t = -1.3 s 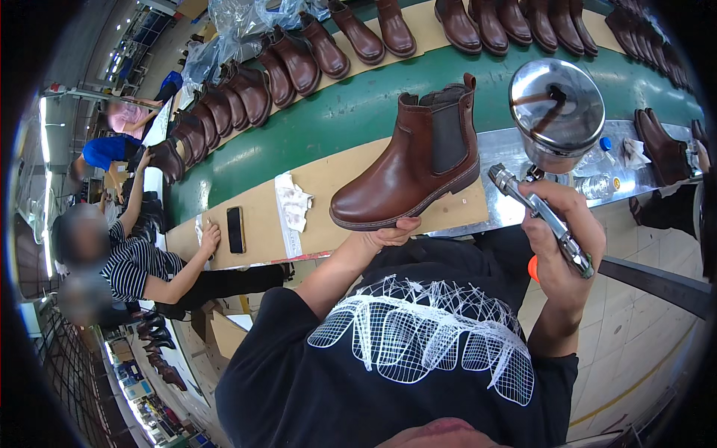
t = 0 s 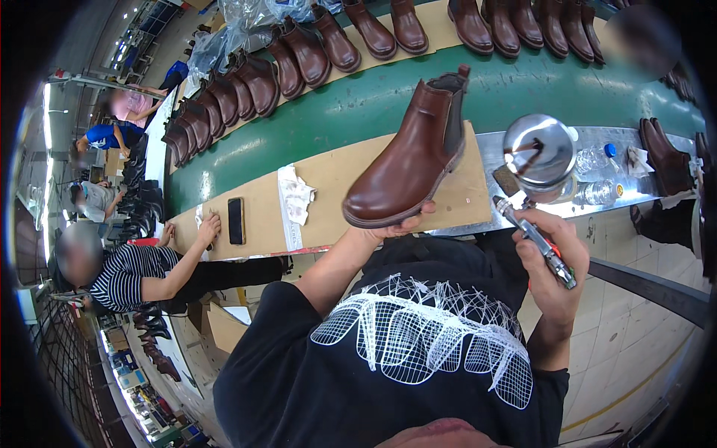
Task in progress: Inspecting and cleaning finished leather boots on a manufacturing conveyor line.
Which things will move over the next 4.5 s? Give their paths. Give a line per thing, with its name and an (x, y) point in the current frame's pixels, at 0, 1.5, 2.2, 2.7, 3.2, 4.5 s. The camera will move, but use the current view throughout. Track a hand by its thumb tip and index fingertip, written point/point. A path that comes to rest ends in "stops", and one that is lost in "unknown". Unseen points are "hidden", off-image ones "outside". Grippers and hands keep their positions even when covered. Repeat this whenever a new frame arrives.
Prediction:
brown leather ankle boot: (412, 157) (424, 38) (444, 33) stops
brown leather ankle boot: (409, 26) (409, 26) (418, 24) (415, 11) (379, 84) (421, 165)
metal spray gun with cup: (532, 199) (555, 179) (545, 156) (548, 159) (552, 196) (556, 193)
left hand: (386, 165)/(437, 175) (422, 77)/(453, 76) (415, 45)/(422, 57) (411, 28)/(418, 33) (335, 107)/(393, 79) (377, 186)/(424, 171)
right hand: (515, 246)/(524, 218) (555, 207)/(546, 193) (543, 177)/(533, 174) (556, 178)/(546, 175) (554, 220)/(544, 203) (529, 242)/(541, 215)

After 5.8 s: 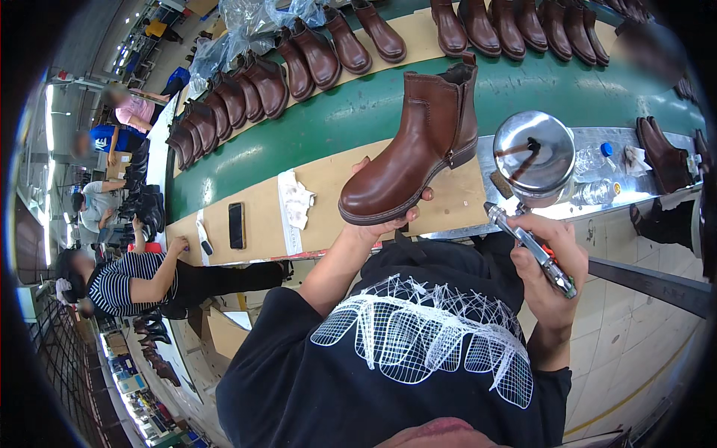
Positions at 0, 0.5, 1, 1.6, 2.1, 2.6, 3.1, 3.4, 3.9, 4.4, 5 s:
brown leather ankle boot: (414, 151) (417, 153) (412, 137) (405, 136) (398, 124) (402, 127) (399, 135) (397, 129) (398, 129) (406, 144) (410, 165)
metal spray gun with cup: (529, 202) (557, 194) (571, 185) (558, 147) (497, 181) (526, 169) (565, 155) (526, 179) (500, 191) (561, 170) (543, 173)
left hand: (366, 158)/(423, 157) (363, 164)/(425, 164) (419, 203)/(402, 160) (425, 207)/(398, 168) (427, 199)/(388, 155) (425, 201)/(385, 149) (420, 198)/(388, 152) (419, 194)/(386, 148) (418, 198)/(384, 149) (399, 189)/(397, 163) (360, 167)/(413, 166)
right hand: (507, 253)/(517, 225) (538, 240)/(543, 209) (549, 233)/(555, 200) (532, 204)/(543, 173) (478, 248)/(491, 211) (508, 217)/(517, 191) (554, 191)/(553, 173) (514, 231)/(517, 203) (486, 240)/(494, 214) (549, 214)/(551, 191) (523, 221)/(533, 193)

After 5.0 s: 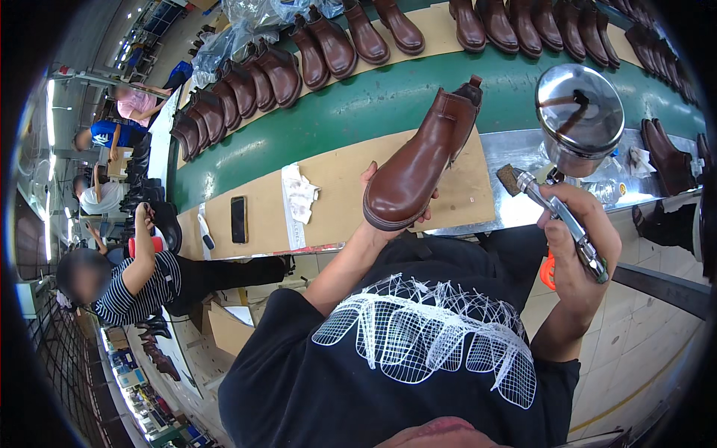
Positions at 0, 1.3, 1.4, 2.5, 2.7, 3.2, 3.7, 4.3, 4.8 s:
metal spray gun with cup: (562, 174) (559, 164) (560, 163) (558, 186) (549, 191) (510, 203) (539, 196) (559, 177) (576, 153)
left hand: (372, 160)/(426, 161) (377, 166)/(425, 167) (376, 166)/(425, 166) (390, 167)/(429, 175) (397, 169)/(429, 177) (403, 171)/(417, 177) (402, 175)/(413, 183) (401, 176)/(440, 180) (397, 175)/(436, 181)
right hand: (542, 221)/(551, 193) (530, 221)/(545, 186) (532, 219)/(546, 185) (535, 230)/(547, 204) (528, 236)/(540, 208) (499, 246)/(508, 223) (519, 239)/(529, 215) (536, 222)/(547, 197) (559, 186)/(562, 168)

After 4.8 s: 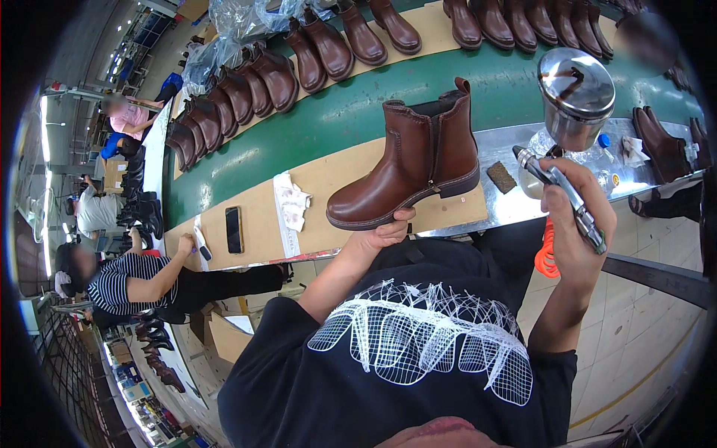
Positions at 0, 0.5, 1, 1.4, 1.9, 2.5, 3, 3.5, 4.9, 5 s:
brown leather ankle boot: (412, 161) (405, 159) (396, 151) (397, 150) (394, 151) (389, 149) (389, 145) (390, 147) (418, 104) (427, 63)
metal spray gun with cup: (563, 150) (559, 153) (550, 178) (555, 182) (535, 178) (528, 185) (538, 187) (552, 166) (535, 171) (540, 164)
left hand: (385, 181)/(425, 184) (364, 173)/(415, 174) (353, 164)/(406, 164) (351, 163)/(404, 163) (350, 163)/(400, 162) (353, 162)/(398, 164) (370, 168)/(393, 170) (361, 163)/(398, 164) (385, 117)/(424, 114) (395, 75)/(430, 73)
right hand: (546, 185)/(549, 166) (549, 184)/(548, 166) (530, 226)/(537, 200) (530, 236)/(539, 201) (513, 232)/(524, 200) (507, 234)/(518, 205) (507, 240)/(519, 206) (525, 220)/(532, 189) (532, 202)/(524, 184) (535, 195)/(525, 179)

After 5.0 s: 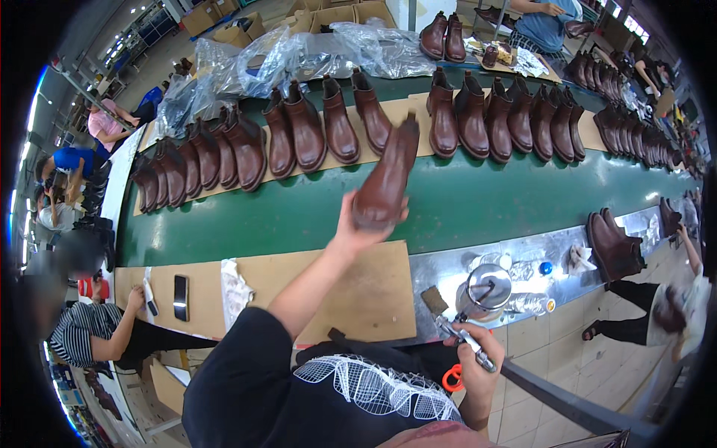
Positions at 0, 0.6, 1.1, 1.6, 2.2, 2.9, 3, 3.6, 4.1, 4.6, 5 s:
brown leather ankle boot: (387, 179) (414, 120) stops
brown leather ankle boot: (373, 114) (373, 114) (381, 109) (352, 86) (339, 226) (337, 262) (337, 262) (334, 257) (331, 261) (319, 268) (321, 274)
metal spray gun with cup: (473, 314) (453, 279) (445, 275) (450, 321) (465, 389) (427, 411) (431, 411) (381, 408) (412, 396) (456, 353) (506, 320)
left hand: (353, 187)/(388, 186) (375, 143)/(379, 158) (391, 132)/(379, 147) (349, 120)/(355, 123) (356, 281)/(352, 245) (352, 321)/(340, 283) (352, 320)/(339, 283) (351, 316)/(336, 282) (347, 318)/(334, 280) (342, 320)/(330, 292) (341, 321)/(332, 297)
right hand: (461, 343)/(456, 327) (444, 321)/(443, 306) (444, 315)/(440, 305) (447, 343)/(442, 328) (456, 398)/(464, 373) (409, 421)/(430, 394) (411, 420)/(431, 394) (379, 414)/(395, 391) (405, 402)/(415, 378) (447, 362)/(451, 349) (493, 326)/(497, 314)

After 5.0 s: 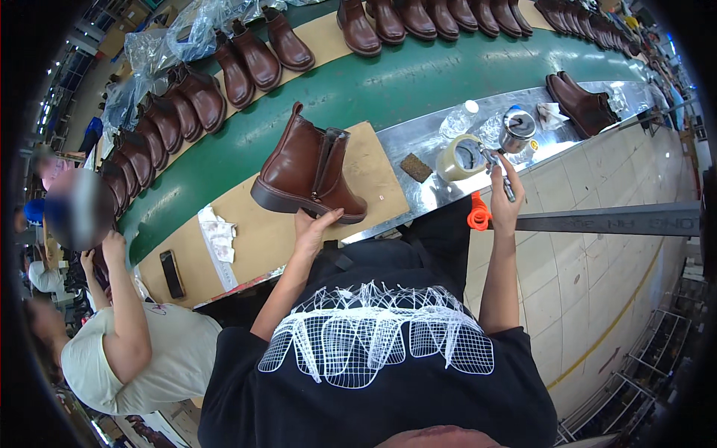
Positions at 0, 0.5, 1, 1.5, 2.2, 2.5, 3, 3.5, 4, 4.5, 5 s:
brown leather ankle boot: (307, 170) (303, 187) (292, 185) (291, 190) (327, 185) (327, 192) (323, 192) stops
metal spray gun with cup: (504, 151) (487, 159) (468, 156) stops
small stained white cloth: (550, 115) (550, 115) (550, 115) (550, 115) (550, 115) (544, 116) (548, 104) (552, 96) (535, 100) (514, 101) (508, 100)
left hand: (340, 212)/(324, 192) (338, 218)/(328, 208) (336, 218)/(319, 203) (331, 218)/(319, 210) (336, 213)/(327, 202) (334, 218)/(325, 222) (325, 216)/(321, 231) stops
right hand: (494, 168)/(493, 157) (480, 177)/(485, 168) (467, 173)/(484, 164) (465, 208)/(479, 198) (572, 88)/(571, 87) (537, 119)/(546, 116) (538, 103)/(544, 109) (548, 94)/(548, 93) (539, 102)/(543, 100) (508, 109)/(512, 100) (500, 113)/(501, 97)

